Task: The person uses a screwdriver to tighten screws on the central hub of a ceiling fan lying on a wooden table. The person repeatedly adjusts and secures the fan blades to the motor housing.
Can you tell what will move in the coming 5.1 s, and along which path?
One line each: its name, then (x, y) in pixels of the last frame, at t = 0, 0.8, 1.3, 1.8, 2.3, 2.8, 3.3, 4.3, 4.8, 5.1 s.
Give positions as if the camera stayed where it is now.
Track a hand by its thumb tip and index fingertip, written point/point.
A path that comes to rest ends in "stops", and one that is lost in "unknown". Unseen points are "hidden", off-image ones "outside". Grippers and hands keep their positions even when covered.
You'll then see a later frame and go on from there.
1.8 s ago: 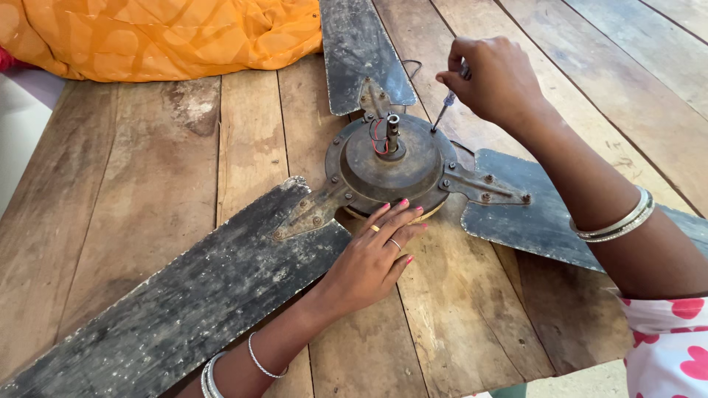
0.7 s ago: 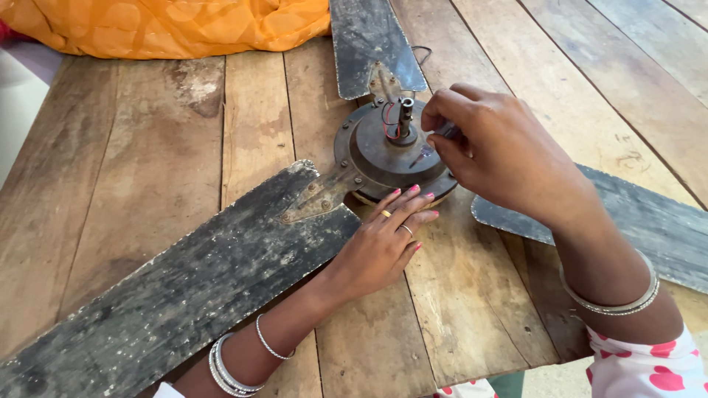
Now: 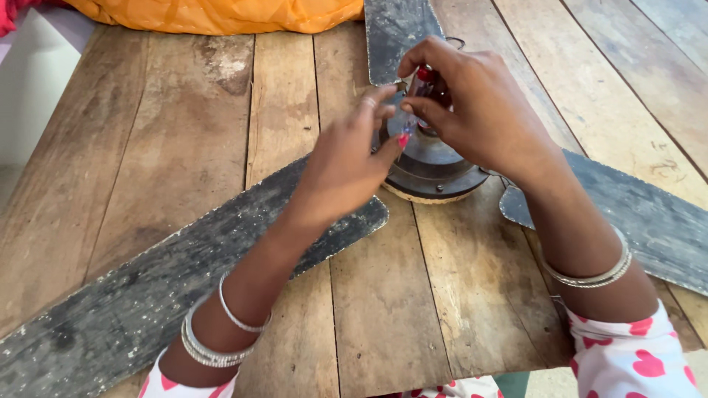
clear screwdriver with red cap: (412, 119) (456, 125) (435, 104) (425, 33) (424, 36) (426, 38) (428, 45) (416, 48) (388, 61) (386, 65)
left hand: (401, 140)/(388, 82) (447, 139)/(436, 69) (427, 112)/(429, 47) (430, 39)/outside (425, 48)/outside (426, 52)/(428, 0) (435, 52)/(425, 7) (415, 46)/outside (386, 63)/(375, 7) (386, 65)/(375, 12)
right hand: (409, 102)/(410, 69) (467, 126)/(457, 115) (435, 98)/(441, 70) (432, 28)/outside (431, 35)/(427, 15) (430, 39)/(427, 21) (423, 31)/(416, 18) (414, 38)/(414, 27) (385, 52)/(383, 38) (384, 56)/(382, 41)

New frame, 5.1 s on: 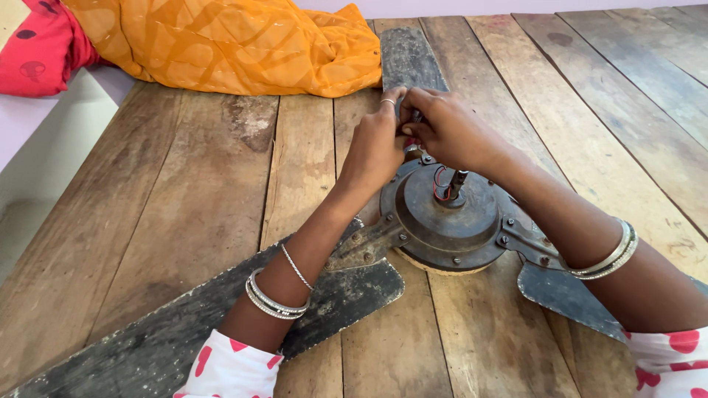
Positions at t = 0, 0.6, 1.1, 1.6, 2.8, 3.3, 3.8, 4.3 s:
clear screwdriver with red cap: (410, 137) (401, 135) (397, 133) (403, 137) (404, 163) (408, 164) stops
left hand: (410, 137)/(401, 88) (411, 139)/(396, 94) (401, 134)/(392, 99) (411, 142)/(397, 98) (406, 173)/(363, 95) (407, 168)/(372, 94) (407, 170)/(376, 96) (421, 167)/(388, 100)
right hand: (409, 129)/(408, 116) (399, 131)/(398, 107) (394, 140)/(386, 117) (410, 137)/(401, 123) (411, 159)/(400, 141) (414, 156)/(404, 140) (415, 158)/(404, 141) (413, 158)/(406, 148)

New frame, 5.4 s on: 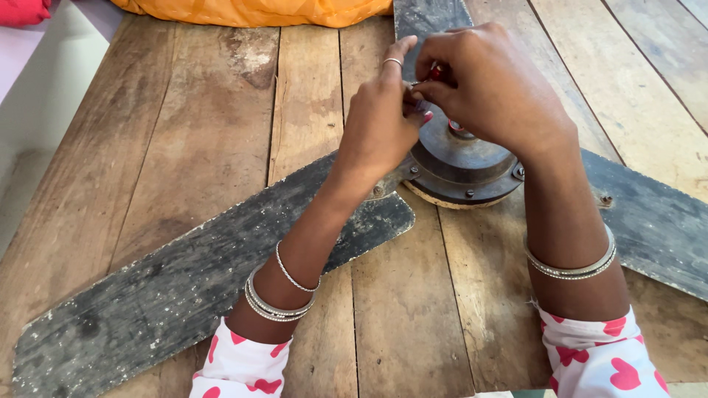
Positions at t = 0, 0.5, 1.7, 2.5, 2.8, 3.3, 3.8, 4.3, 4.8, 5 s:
clear screwdriver with red cap: (424, 99) (422, 99) (422, 115) (422, 115) (424, 115) (429, 119) (427, 120) (429, 124) stops
left hand: (426, 112)/(409, 34) (420, 110)/(408, 32) (438, 122)/(423, 52) (435, 123)/(410, 37) (435, 129)/(407, 42) (441, 134)/(432, 60) (437, 133)/(429, 55) (431, 127)/(438, 57) (433, 130)/(432, 62) (438, 139)/(432, 65)
right hand: (420, 87)/(424, 74) (424, 86)/(426, 77) (428, 107)/(433, 100) (423, 103)/(421, 94) (440, 109)/(422, 100) (425, 99)/(437, 91) (421, 102)/(417, 94) (437, 110)/(422, 95) (443, 109)/(419, 94) (436, 106)/(436, 95)

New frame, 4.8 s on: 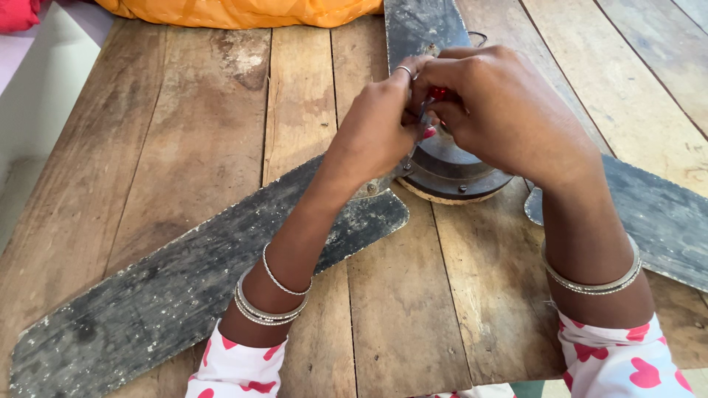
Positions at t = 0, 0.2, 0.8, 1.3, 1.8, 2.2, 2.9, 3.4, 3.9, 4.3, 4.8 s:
clear screwdriver with red cap: (425, 122) (427, 121) (427, 116) (476, 137) (476, 141) (481, 140) (490, 140) (493, 136) (494, 142) (491, 143) (498, 139)
left hand: (429, 125)/(427, 57) (434, 135)/(427, 60) (437, 120)/(428, 58) (479, 144)/(471, 75) (485, 144)/(468, 85) (501, 153)/(482, 81) (502, 146)/(477, 70) (504, 143)/(478, 70) (498, 146)/(488, 81) (499, 155)/(484, 81) (504, 146)/(498, 81)
right hand: (439, 105)/(414, 89) (431, 101)/(431, 90) (426, 104)/(416, 87) (476, 119)/(468, 99) (483, 127)/(479, 113) (496, 147)/(487, 135) (501, 147)/(488, 137) (514, 131)/(494, 124) (493, 120)/(497, 111) (500, 132)/(489, 103) (518, 137)/(496, 117)

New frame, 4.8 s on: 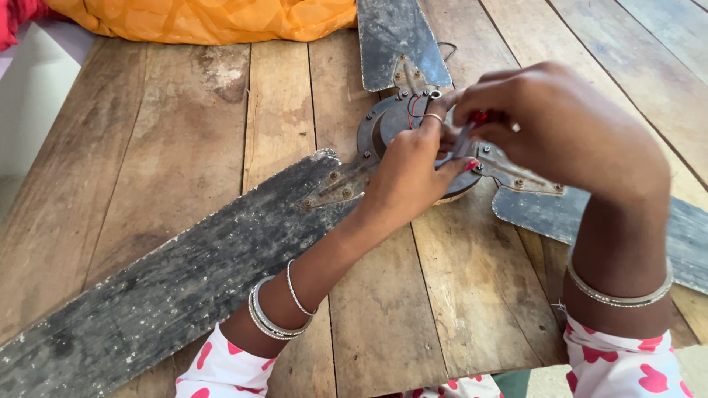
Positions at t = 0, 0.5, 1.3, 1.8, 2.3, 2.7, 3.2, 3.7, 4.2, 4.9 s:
clear screwdriver with red cap: (462, 144) (515, 115) (518, 110) (517, 112) (511, 110) (508, 115) (505, 114) (511, 120) (528, 106) (519, 105)
left hand: (470, 151)/(462, 90) (521, 124)/(510, 63) (520, 119)/(516, 66) (521, 120)/(516, 66) (526, 126)/(502, 69) (528, 125)/(500, 67) (516, 120)/(500, 65) (526, 127)/(515, 66) (510, 120)/(518, 57) (499, 125)/(502, 59)
right hand: (478, 141)/(458, 123) (528, 111)/(507, 100) (540, 102)/(518, 101) (542, 106)/(521, 107) (524, 99)/(509, 99) (511, 114)/(500, 110) (511, 112)/(488, 82) (519, 100)/(525, 101) (535, 75)/(551, 74) (531, 78)/(534, 71)

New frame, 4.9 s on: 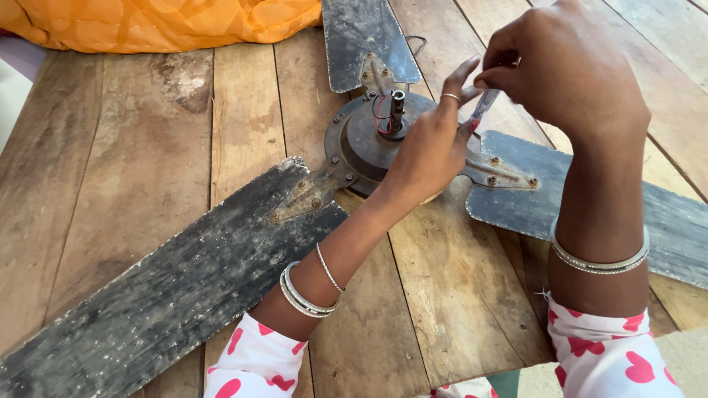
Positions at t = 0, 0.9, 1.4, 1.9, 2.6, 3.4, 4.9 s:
clear screwdriver with red cap: (486, 103) (476, 106) (481, 109) (467, 109) (474, 106) (478, 102) (475, 113)
left hand: (468, 124)/(464, 57) (476, 116)/(462, 61) (474, 110)/(469, 49) (477, 108)/(459, 60) (483, 107)/(468, 52) (472, 104)/(464, 50) (486, 116)/(467, 70)
right hand: (495, 75)/(498, 68) (494, 95)/(468, 90) (503, 90)/(492, 83) (480, 81)/(471, 84) (488, 82)/(487, 87) (488, 79)/(482, 88) (485, 102)/(474, 95)

